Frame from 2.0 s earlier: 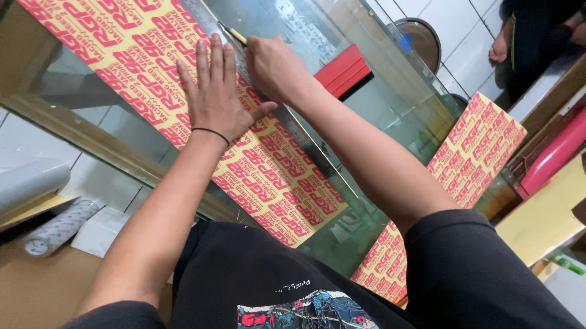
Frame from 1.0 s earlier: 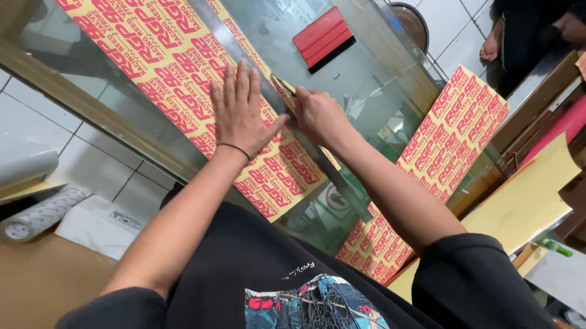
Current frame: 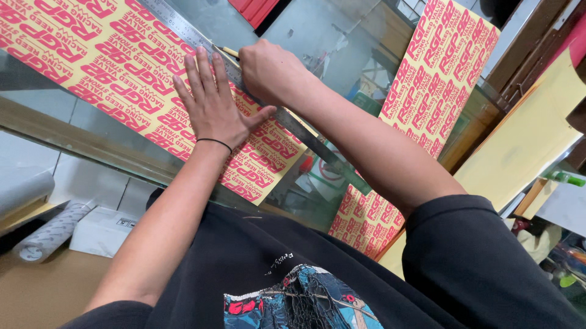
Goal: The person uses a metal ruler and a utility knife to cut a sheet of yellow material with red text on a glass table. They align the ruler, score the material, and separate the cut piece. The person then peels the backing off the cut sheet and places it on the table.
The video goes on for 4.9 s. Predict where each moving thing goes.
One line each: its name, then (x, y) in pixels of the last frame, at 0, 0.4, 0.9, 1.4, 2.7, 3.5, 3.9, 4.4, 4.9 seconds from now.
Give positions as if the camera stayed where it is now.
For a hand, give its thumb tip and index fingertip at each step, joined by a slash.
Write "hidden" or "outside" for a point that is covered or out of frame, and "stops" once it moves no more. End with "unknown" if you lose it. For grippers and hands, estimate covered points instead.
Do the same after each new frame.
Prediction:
yellow sheet with red text: (124, 69) (128, 71) (128, 68) (121, 69) (136, 82) (96, 57) (80, 43) (81, 30) (98, 41)
metal ruler: (238, 78) (242, 80) (241, 79) (239, 81) (261, 110) (234, 112) (219, 112) (183, 107) (143, 81)
yellow utility knife: (231, 52) (231, 53) (230, 52) (232, 54) (312, 131) (291, 101) (279, 84) (267, 62) outside
left hand: (277, 107)/(213, 53) (278, 106)/(213, 53) (278, 106)/(214, 53) (278, 106)/(213, 52) (276, 105)/(211, 50) (268, 127)/(209, 72) (260, 134)/(206, 80) (242, 137)/(205, 81) (170, 35)/outside
right hand: (250, 65)/(255, 72) (253, 67)/(256, 74) (251, 67)/(256, 73) (248, 66)/(258, 73) (317, 142)/(321, 142) (290, 117)/(295, 108) (284, 99)/(288, 98) (270, 81)/(274, 77) (182, 9)/(186, 13)

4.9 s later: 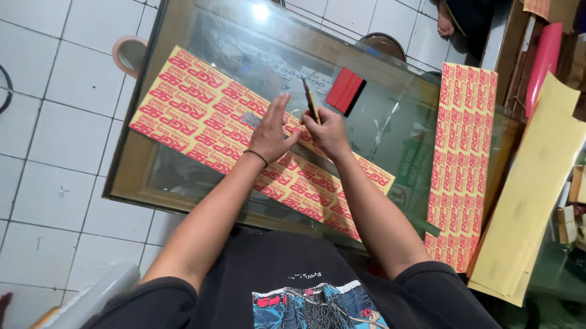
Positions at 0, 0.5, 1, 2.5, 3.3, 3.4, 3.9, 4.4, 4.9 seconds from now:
yellow sheet with red text: (256, 146) (260, 136) (251, 136) (265, 141) (259, 132) (259, 133) (217, 171) (175, 152) (199, 120)
metal ruler: (320, 163) (320, 163) (320, 163) (344, 172) (348, 178) (348, 182) (371, 157) (340, 146) (315, 118)
yellow utility knife: (310, 101) (260, 68) (206, 61) (383, 190) (379, 198) (375, 199) (391, 205) (352, 185) (324, 164)
left hand: (297, 132)/(288, 91) (128, 29)/(148, 42) outside/(12, 106) (272, 176)/(267, 142) (265, 170)/(257, 134) (269, 170)/(256, 136) (279, 190)/(259, 162) (247, 153)/(212, 134) (259, 124)/(233, 95)
right hand: (304, 115)/(305, 117) (251, 79)/(255, 75) (200, 67)/(203, 74) (378, 195)/(383, 189) (375, 208)/(381, 197) (371, 210)/(376, 197) (377, 210)/(384, 198) (338, 185)/(349, 175) (313, 167)/(325, 158)

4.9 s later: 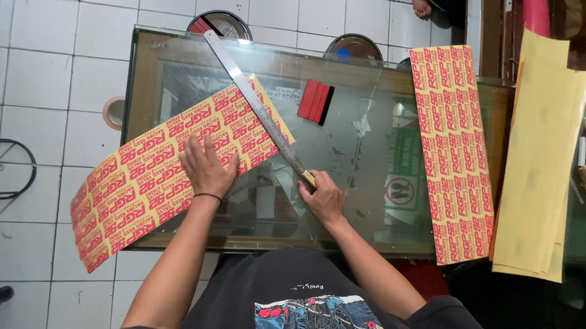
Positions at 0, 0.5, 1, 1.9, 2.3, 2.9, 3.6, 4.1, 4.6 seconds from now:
yellow sheet with red text: (181, 164) (174, 173) (166, 156) (179, 153) (180, 154) (209, 170) (185, 178) (186, 172) (190, 168)
metal ruler: (279, 142) (280, 120) (271, 136) (293, 159) (294, 152) (261, 139) (312, 123) (318, 125) (302, 138)
yellow utility knife: (309, 179) (316, 167) (314, 177) (323, 188) (326, 188) (289, 167) (324, 142) (334, 153) (313, 167)
red squeegee with black edge: (316, 101) (316, 101) (316, 101) (316, 101) (316, 101) (325, 119) (298, 157) (344, 148) (349, 157)
left hand: (238, 155)/(207, 135) (251, 119)/(225, 92) (186, 172)/(163, 157) (190, 139)/(178, 129) (203, 138)/(198, 139) (242, 179)/(235, 177) (251, 171)/(245, 155) (273, 155)/(259, 135) (273, 137)/(263, 118)
right hand: (298, 184)/(308, 173) (302, 171)/(311, 161) (300, 181)/(309, 173) (309, 193)/(319, 191) (310, 190)/(320, 183) (279, 174)/(289, 164) (311, 147)/(324, 140) (318, 157)/(332, 146) (305, 171)/(315, 161)

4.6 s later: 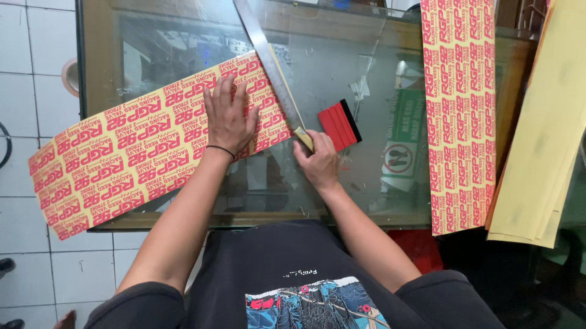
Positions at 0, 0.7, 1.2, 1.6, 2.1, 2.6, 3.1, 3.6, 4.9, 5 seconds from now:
yellow sheet with red text: (163, 144) (175, 128) (179, 122) stops
yellow utility knife: (304, 139) (322, 119) stops
left hand: (257, 106)/(245, 83) (276, 87)/(261, 50) stops
right hand: (295, 144)/(305, 133) (299, 145)/(327, 115) stops

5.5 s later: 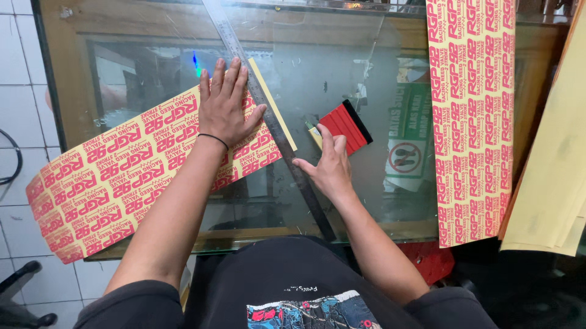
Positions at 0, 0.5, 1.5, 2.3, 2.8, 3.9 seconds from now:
yellow sheet with red text: (157, 157) (156, 157) (152, 163) (151, 169) (147, 168) (152, 161)
metal ruler: (271, 120) (271, 120) (262, 99) (269, 117) (259, 112) (268, 120)
yellow utility knife: (315, 136) (315, 136) (267, 91) (309, 168) (312, 136) (312, 136)
left hand: (265, 107)/(245, 67) (282, 135)/(245, 65) (275, 129)/(247, 67) (282, 133)/(246, 66) (263, 115)/(242, 77) (271, 118)/(246, 72)
right hand: (295, 162)/(319, 126) (297, 160)/(325, 121) (270, 102)/(271, 94) (312, 185)/(313, 170) (274, 105)/(309, 53) (292, 166)/(318, 129)

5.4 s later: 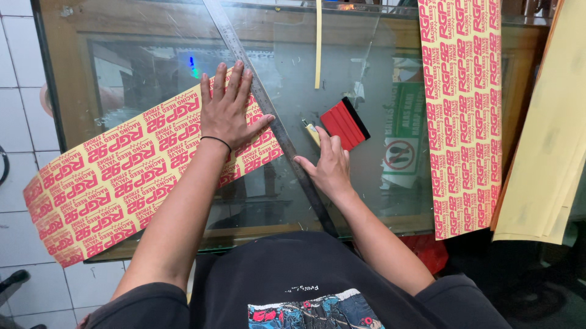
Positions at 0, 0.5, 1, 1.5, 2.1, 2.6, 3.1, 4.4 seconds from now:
yellow sheet with red text: (157, 161) (152, 165) (150, 169) (146, 174) (148, 178) (149, 201) (201, 184) (249, 202)
metal ruler: (273, 121) (264, 116) (252, 104) (259, 115) (264, 115) (233, 122) stops
yellow utility knife: (313, 134) (290, 94) (261, 80) (288, 128) (308, 146) (305, 140) stops
left hand: (274, 118)/(249, 69) (278, 127)/(248, 71) (272, 124)/(250, 72) (278, 125)/(250, 70) (268, 169)/(231, 114) (259, 186)/(230, 145) (188, 183)/(158, 168) (56, 210)/(81, 216)
right hand: (297, 158)/(318, 127) (293, 111)/(291, 100) (267, 91)/(265, 88) (293, 142)/(291, 131) (307, 158)/(318, 147) (251, 161)/(267, 147) (332, 162)/(330, 166) (385, 171)/(382, 169)

